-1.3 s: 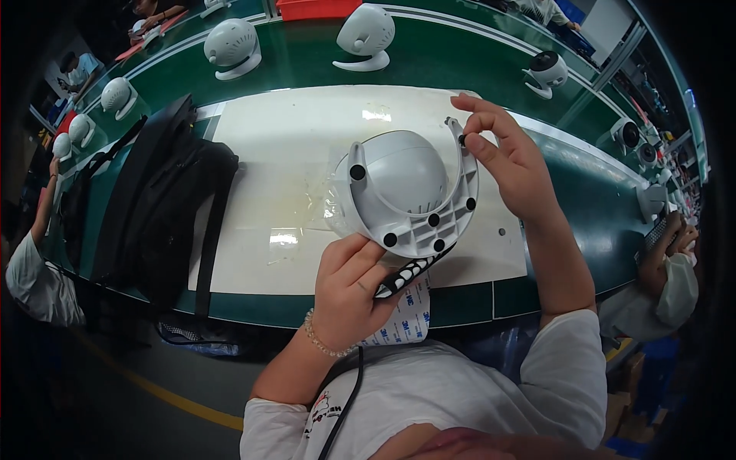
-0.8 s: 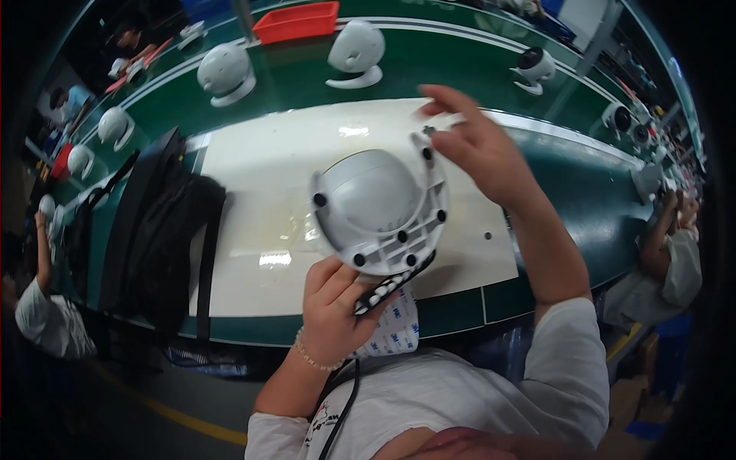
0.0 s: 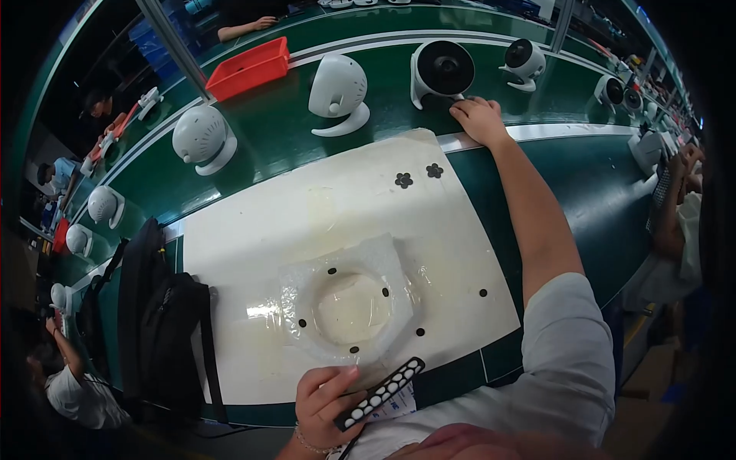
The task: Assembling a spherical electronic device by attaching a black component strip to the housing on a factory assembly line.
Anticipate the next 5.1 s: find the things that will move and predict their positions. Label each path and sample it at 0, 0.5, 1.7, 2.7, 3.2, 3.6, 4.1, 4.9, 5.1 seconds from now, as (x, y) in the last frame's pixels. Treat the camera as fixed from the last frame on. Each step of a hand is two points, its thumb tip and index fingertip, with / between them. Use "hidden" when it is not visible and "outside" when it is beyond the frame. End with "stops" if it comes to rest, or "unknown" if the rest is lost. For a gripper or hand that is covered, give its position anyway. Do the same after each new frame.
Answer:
white spherical device with stand: (443, 71) (534, 93) stops
white spherical device with stand: (338, 92) (360, 82) (329, 321) (329, 321) (329, 321) (329, 321) (324, 312) (325, 306) (327, 304)
black adhesive pad strip with 3M backing: (382, 394) (371, 395) (355, 384) (362, 383) (361, 388) (370, 385) (375, 383) (381, 378) (383, 377)
small round black pad: hidden hidden hidden hidden hidden hidden (338, 358) (376, 307) (377, 305)
left hand: (373, 404)/(360, 394) (364, 402)/(352, 391) (358, 394)/(344, 380) (369, 388)/(345, 387) (370, 390)/(346, 388) (376, 390)/(360, 382) (359, 384)/(366, 370) stops
right hand: (457, 111)/(456, 110) (345, 136)/(356, 123) (410, 401)/(391, 371) (401, 391)/(382, 403) (389, 410)/(375, 418) (403, 374)/(383, 389) (379, 367)/(315, 383) (396, 344)/(372, 324) (393, 346)/(375, 336)

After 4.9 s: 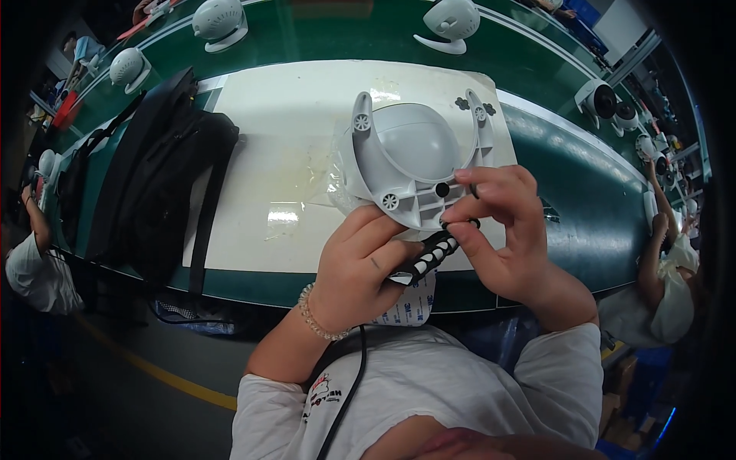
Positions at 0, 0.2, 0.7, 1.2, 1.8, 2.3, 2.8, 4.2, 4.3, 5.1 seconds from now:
white spherical device with stand: (416, 161) (418, 161) (420, 158) (396, 180) (391, 165) (390, 154) stops
white spherical device with stand: (451, 23) (451, 23) (451, 23) (484, 34) (529, 98) (528, 109) stops
black adhesive pad strip with 3M backing: (422, 266) (424, 265) (426, 265) (405, 277) (403, 259) (425, 250) (434, 250) (397, 237) stops
small round black pad: (443, 190) (443, 189) (444, 191) (407, 230) (403, 206) (404, 182) (399, 181) stops
small round black pad: (445, 223) (447, 219) (449, 218) (417, 247) (411, 226) (412, 205) (408, 203) stops
small round black pad: (474, 191) (483, 181) hidden hidden hidden (456, 165) (446, 163) stops
left hand: (396, 268)/(417, 246) (397, 270)/(417, 246) (398, 265)/(420, 239) (384, 275)/(401, 255) (378, 265)/(390, 248) (398, 259)/(415, 237) (411, 258)/(420, 239) (398, 254)/(382, 245) stops
right hand: (461, 225)/(476, 179) (459, 224)/(472, 193) (494, 225)/(467, 210) (462, 67)/(460, 49) (501, 134)/(504, 115) (458, 172)/(454, 165) (442, 187)/(442, 163) (442, 241)/(450, 219) (444, 244)/(449, 227) (447, 254)/(459, 250)

